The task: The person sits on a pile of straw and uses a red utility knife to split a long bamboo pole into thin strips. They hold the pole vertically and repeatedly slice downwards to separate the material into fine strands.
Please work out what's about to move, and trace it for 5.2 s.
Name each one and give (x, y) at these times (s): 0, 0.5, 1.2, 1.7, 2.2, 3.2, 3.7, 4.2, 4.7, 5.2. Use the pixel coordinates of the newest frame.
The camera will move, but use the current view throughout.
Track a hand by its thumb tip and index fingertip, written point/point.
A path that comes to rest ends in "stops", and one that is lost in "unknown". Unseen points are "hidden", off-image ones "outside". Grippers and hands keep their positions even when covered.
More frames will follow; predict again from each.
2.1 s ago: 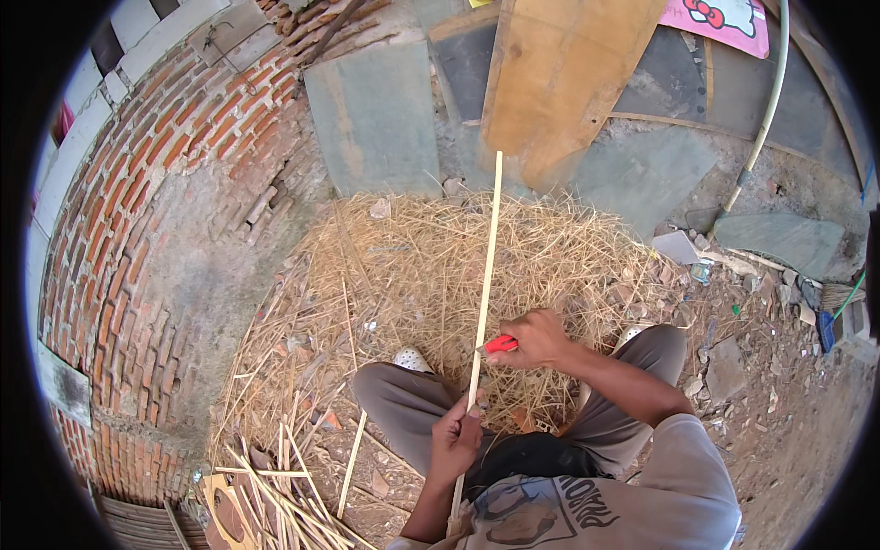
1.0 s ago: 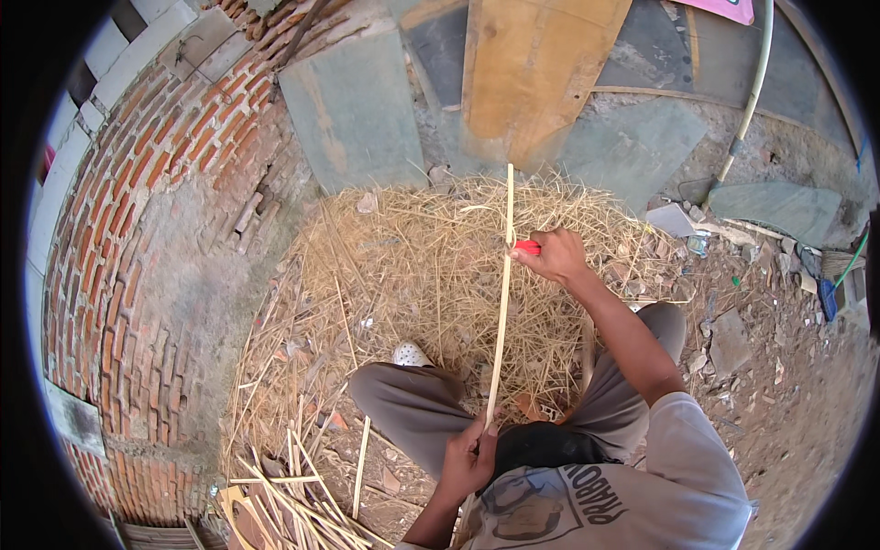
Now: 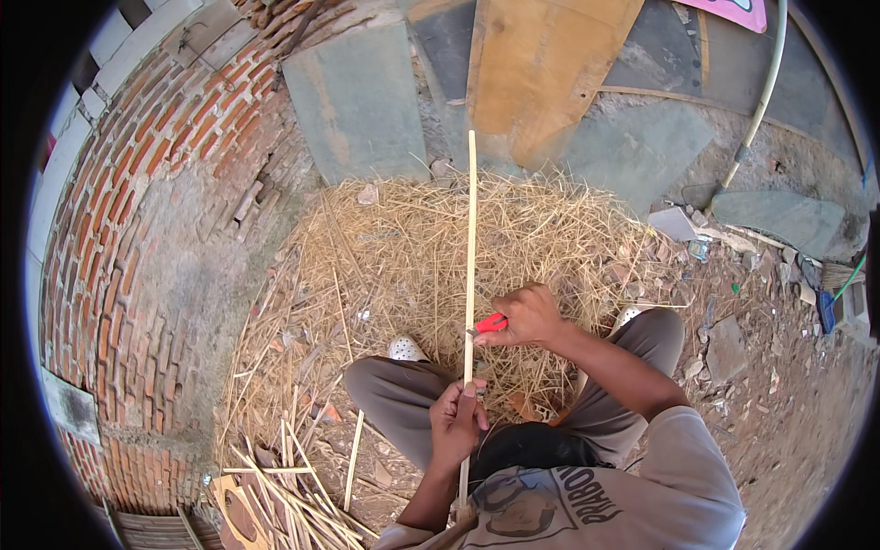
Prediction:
long bamboo strip: (469, 326) (476, 331) (528, 343) (509, 328) (465, 314) (495, 333) (503, 357) (464, 320) stops
red utility knife: (491, 324) (502, 291) (588, 198) (542, 244) (494, 322) (527, 255) (507, 298) (484, 345) (484, 339) (492, 273)
left hand: (470, 384)/(485, 383) (477, 394)/(490, 391) (498, 428)/(512, 426) (487, 414)/(503, 411) (461, 400)/(466, 386) (476, 441)/(475, 428) (459, 484)/(462, 471) (455, 395)/(475, 392) (456, 408)/(478, 409) (459, 419)/(479, 420)
right hand: (477, 346)/(514, 319) (484, 312)/(518, 292) (567, 183)/(580, 217) (517, 245)/(521, 265) (478, 341)/(512, 320) (507, 264)/(541, 265) (579, 192)/(591, 231) (470, 367)/(502, 342) (470, 367)/(506, 334) (474, 292)/(514, 277)

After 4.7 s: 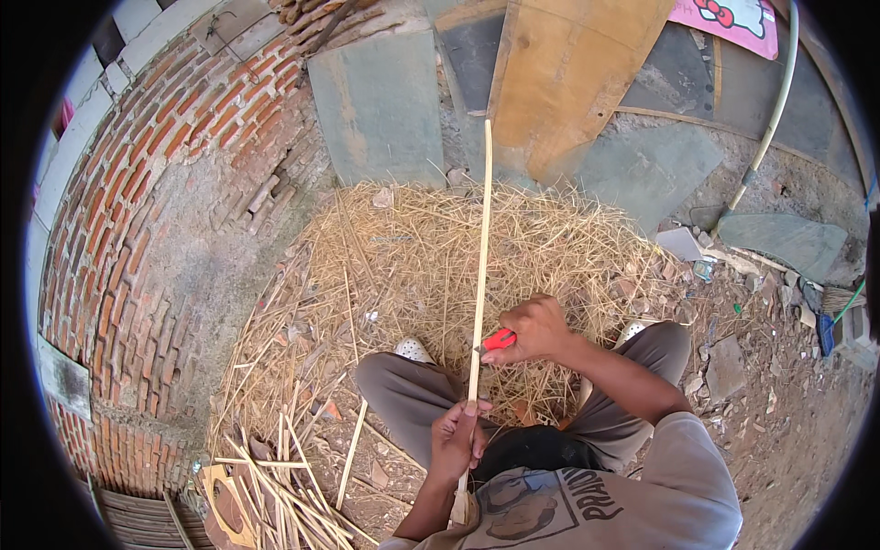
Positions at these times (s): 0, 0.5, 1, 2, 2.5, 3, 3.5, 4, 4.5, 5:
long bamboo strip: (478, 320) (485, 322) (519, 332) (470, 314) (484, 323) (519, 343) (486, 355) (479, 321) (502, 334) (483, 332)
red utility knife: (499, 340) (509, 277) (572, 223) (496, 337) (504, 323) (568, 239) (536, 282) (500, 327) (533, 276) (503, 329)
left hand: (469, 404)/(490, 406) (471, 414)/(490, 417) (469, 455)/(487, 459) (462, 390)/(480, 390) (477, 413)/(491, 412) (477, 468)/(490, 464) (450, 471)/(461, 466) (475, 402)/(484, 398) (478, 431)/(491, 428) (466, 413)/(486, 412)
right hand: (484, 366)/(520, 336) (492, 294)/(530, 282) (554, 224)/(578, 231) (482, 357)/(515, 337) (491, 331)/(524, 315) (548, 242)/(572, 250) (571, 221)/(585, 254) (486, 345)/(521, 325) (513, 289)/(542, 290) (486, 345)/(518, 327)

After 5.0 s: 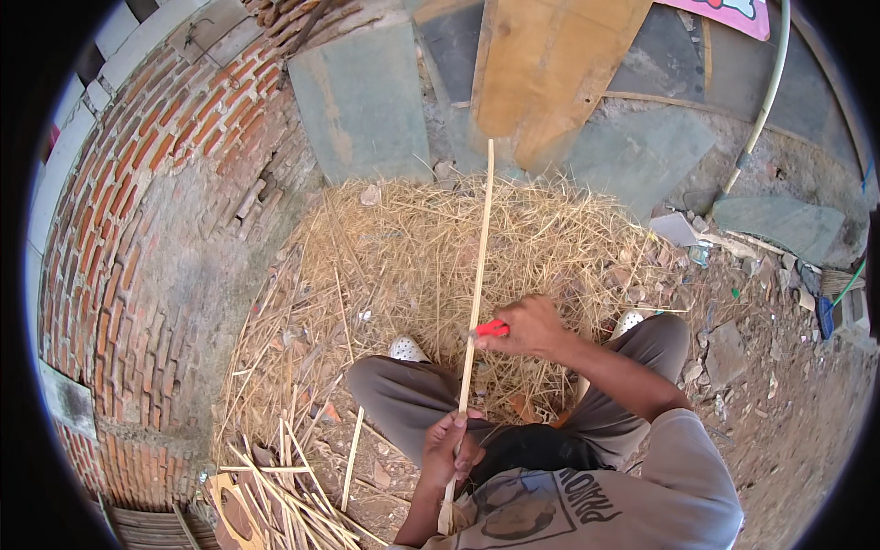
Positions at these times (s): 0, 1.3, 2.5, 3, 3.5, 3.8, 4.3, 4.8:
long bamboo strip: (472, 334) (523, 377) (507, 346) (474, 343) (462, 336) (499, 345) (501, 357) (484, 342)
red utility knife: (492, 329) hidden (550, 241) (503, 275) (487, 297) (541, 231) (575, 196) (550, 231)
left hand: (457, 418)/(478, 416) (446, 509)/(461, 509) (477, 452)/(493, 443) (447, 435)/(467, 429) (447, 430)/(469, 426) (457, 458)/(481, 457) (440, 489)/(461, 492) (437, 468)/(457, 467)
right hand: (476, 346)/(508, 326) (601, 183)/(604, 222) (520, 256)/(549, 264) (480, 299)/(514, 291) (474, 308)/(510, 291) (523, 241)/(556, 238) (561, 195)/(590, 204) (535, 233)/(560, 238)

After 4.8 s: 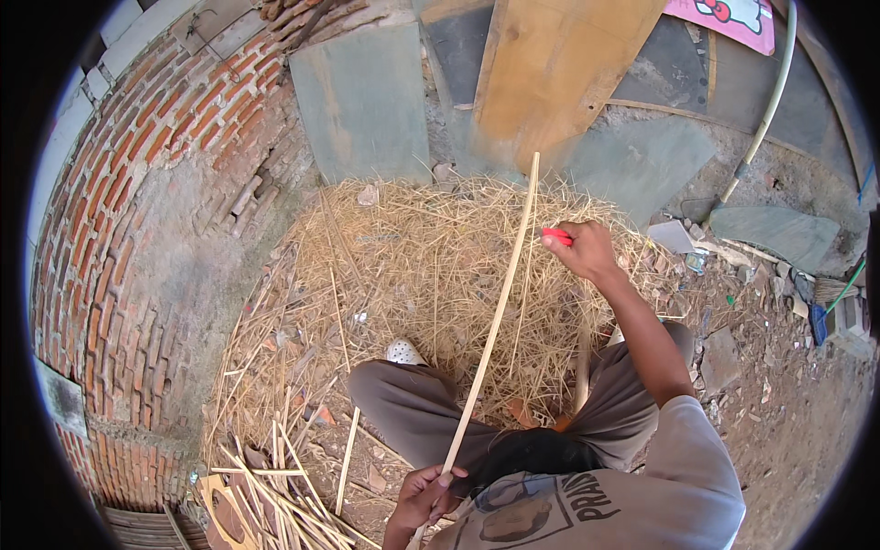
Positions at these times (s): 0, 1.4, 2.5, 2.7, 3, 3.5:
long bamboo strip: (490, 346) (479, 326) (481, 334) (485, 341) (503, 347) (481, 339)
red utility knife: (557, 236) (497, 339) (498, 333) (508, 304) (532, 260) (502, 316)
left hand: (443, 475)/(463, 472) (467, 426)/(482, 422) (466, 441)/(486, 437) (475, 442)/(491, 438) (487, 456)/(501, 452) (464, 444)/(487, 441)
right hand: (543, 237)/(565, 243) (481, 358)/(511, 332) (488, 342)/(515, 321) (489, 330)/(523, 314) (519, 269)/(543, 274) (489, 326)/(521, 308)

